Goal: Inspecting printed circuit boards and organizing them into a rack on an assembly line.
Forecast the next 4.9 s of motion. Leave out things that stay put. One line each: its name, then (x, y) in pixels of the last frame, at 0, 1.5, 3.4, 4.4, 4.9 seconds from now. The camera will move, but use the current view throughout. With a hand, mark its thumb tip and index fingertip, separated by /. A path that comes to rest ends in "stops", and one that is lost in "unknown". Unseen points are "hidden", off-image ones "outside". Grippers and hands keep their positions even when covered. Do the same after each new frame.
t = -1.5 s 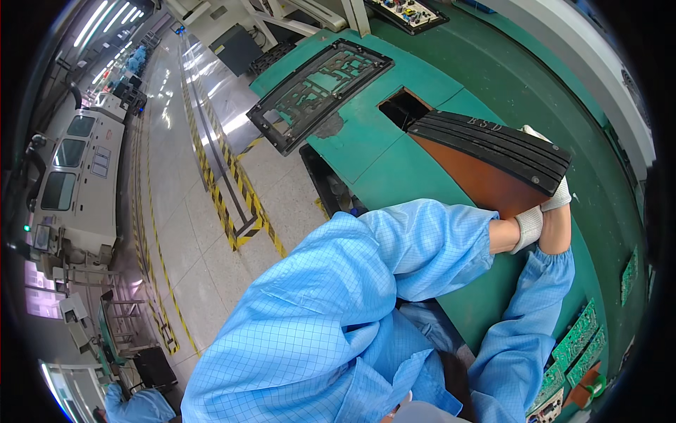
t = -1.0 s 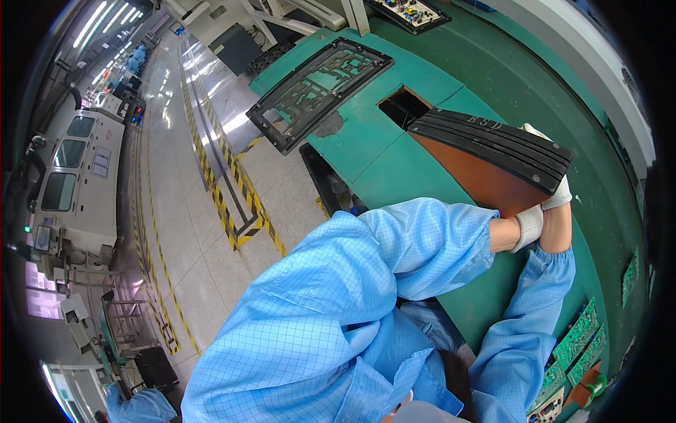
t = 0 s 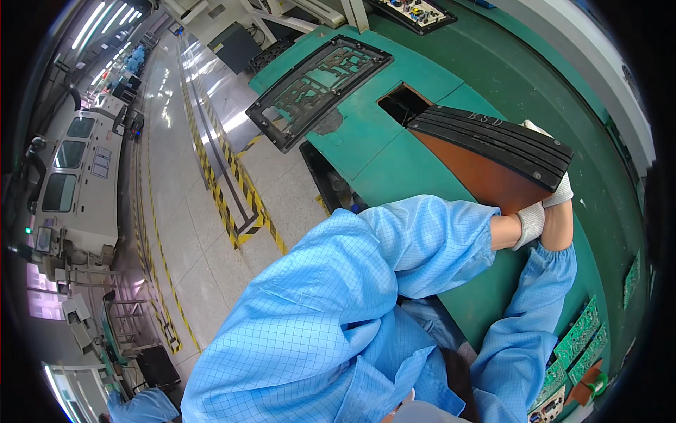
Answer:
black slotted carrier tray: (418, 14) (418, 14) (428, 23) (395, 44) (314, 77)
green and cream circuit board: (429, 14) (429, 14) (449, 32) (428, 38) (341, 54)
green and cream circuit board: (401, 4) (401, 4) (409, 6) (358, 26) (284, 84)
left hand: (536, 207)/(531, 204) (562, 215)/(565, 220) (412, 40)/(409, 28) (316, 21)/(332, 17) (321, 64)/(330, 60)
right hand: (532, 130)/(523, 121) (574, 115)/(544, 105) (532, 132)/(522, 123) (540, 121)/(523, 110) (544, 123)/(528, 111)

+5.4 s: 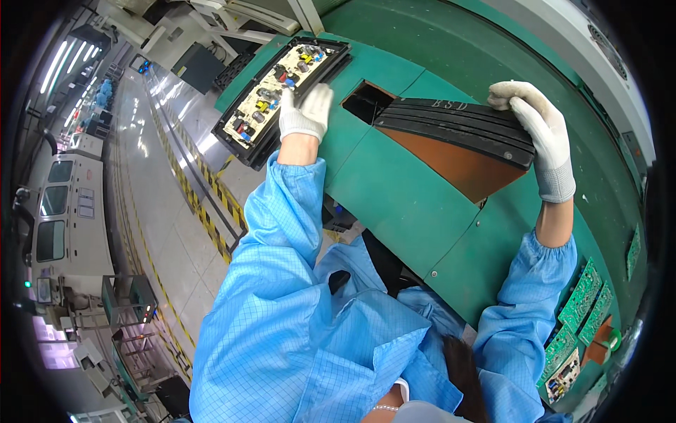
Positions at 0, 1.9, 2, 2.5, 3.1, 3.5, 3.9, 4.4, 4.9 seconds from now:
left hand: (283, 90)/(309, 84) (230, 156)/(234, 137) (230, 155)/(234, 136) (230, 153)/(230, 134) (259, 79)/(252, 75) (259, 77)/(257, 67) (300, 44)/(290, 38) (312, 47)/(309, 38) (330, 44)/(327, 39)
right hand: (514, 99)/(495, 91) (300, 111)/(302, 89) (301, 112)/(303, 89) (300, 113)/(305, 90) (301, 113)/(305, 89) (300, 112)/(305, 89) (300, 112)/(305, 92) stops

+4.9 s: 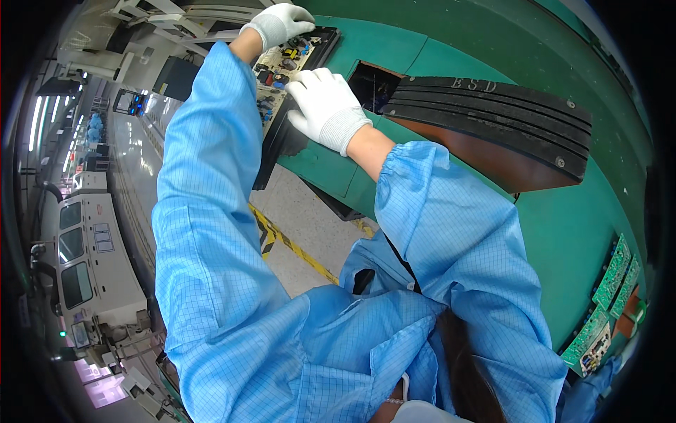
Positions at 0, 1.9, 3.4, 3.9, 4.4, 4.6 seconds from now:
green and cream circuit board: (290, 58) (297, 52) (433, 69) (490, 34) (501, 50) (502, 43)
green and cream circuit board: (267, 108) (256, 115) (394, 181) (371, 70) (397, 59) (405, 68)
left hand: (310, 27)/(305, 21) (298, 62)/(283, 58) (304, 61)/(397, 19) (410, 61)/(440, 3) (462, 51)/(506, 26) (455, 48)/(485, 28)
right hand: (292, 112)/(295, 92) (301, 98)/(302, 81) (467, 56)/(526, 9) unknown

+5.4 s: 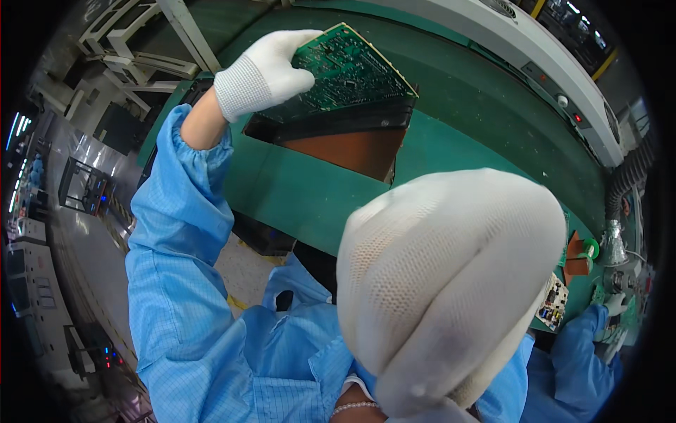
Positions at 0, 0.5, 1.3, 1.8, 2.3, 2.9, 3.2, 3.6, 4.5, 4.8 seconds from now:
green and cream circuit board: (359, 69) (348, 154) (369, 112) (377, 55) (367, 61) (335, 146) (398, 203) (465, 195) (489, 97) (489, 97)
green and cream circuit board: (296, 104) (304, 126) (241, 82) (277, 71) (278, 91) (243, 167) (280, 188) (365, 179) (372, 200) (402, 224)
left hand: (306, 76)/(331, 48) (311, 162)/(325, 138) (200, 100)/(215, 78) (308, 178)/(309, 166) (310, 181)/(311, 170) (216, 196)/(210, 166) (277, 211)/(277, 149) (353, 190)/(340, 174) (358, 215)/(360, 193) (385, 236)/(392, 212)
right hand: (507, 380)/(462, 363) (645, 179)/(601, 109) (388, 77)/(387, 46) (346, 23)/(351, 8) (338, 42)/(342, 31) (386, 181)/(363, 154) (450, 220)/(444, 190) (479, 183)/(486, 166) (487, 73)/(477, 72) (434, 244)/(428, 195)

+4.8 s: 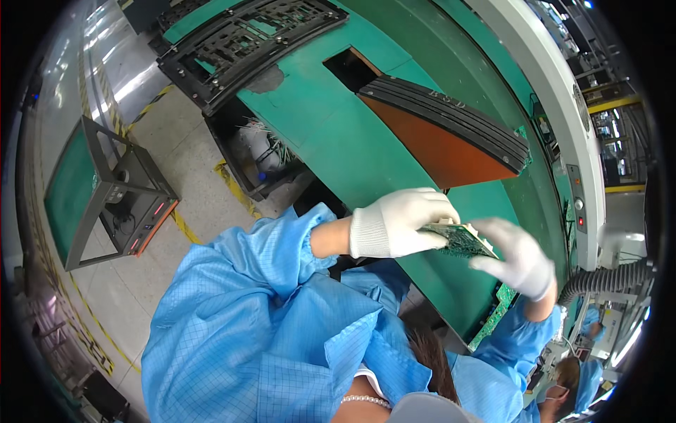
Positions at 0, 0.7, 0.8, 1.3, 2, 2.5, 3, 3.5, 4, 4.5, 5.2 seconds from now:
black slotted carrier tray: (248, 44) (251, 37) (251, 39) (147, 89) (71, 199) hidden hidden hidden hidden hidden hidden
black slotted carrier tray: (259, 61) (260, 55) (260, 56) (152, 105) (71, 206) hidden hidden hidden hidden hidden hidden
green and cream circuit board: (459, 240) (508, 113) (497, 95) (491, 100) stops
left hand: (438, 242)/(453, 225) (200, 67)/(211, 70) (202, 72)/(209, 74) (103, 152)/(105, 148) (125, 148)/(124, 145) (159, 111)/(160, 98) (432, 353)/(453, 359) (509, 374)/(502, 386) (486, 332)/(496, 335) (437, 327)/(441, 319) (423, 323)/(430, 316)
right hand: (475, 268)/(479, 223) (514, 128)/(515, 127) (514, 105)/(497, 106) (512, 131)/(508, 123) (531, 254)/(532, 229) (435, 322)/(446, 296) (462, 172)/(457, 169) (462, 169)/(454, 165) (461, 171)/(454, 167) (450, 177)/(447, 174) (439, 180)/(444, 181)

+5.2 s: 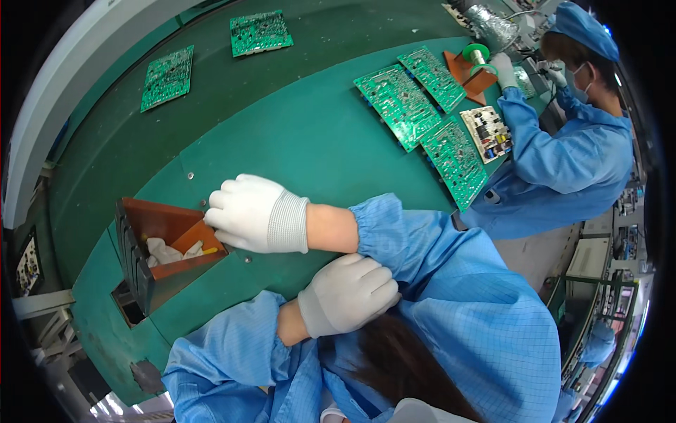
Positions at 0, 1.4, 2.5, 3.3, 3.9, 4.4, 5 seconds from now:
left hand: (389, 299)/(383, 291) (389, 301)/(389, 292) (390, 302)/(389, 291) (390, 300)/(391, 290) (390, 293)/(391, 284) (395, 285)/(389, 274) (50, 259)/(56, 253)
right hand: (222, 234)/(226, 223) (229, 232)/(223, 220) (230, 232)/(224, 220) (229, 234)/(229, 221) (235, 230)/(223, 219) (232, 223)/(222, 215) (224, 220)/(223, 215)

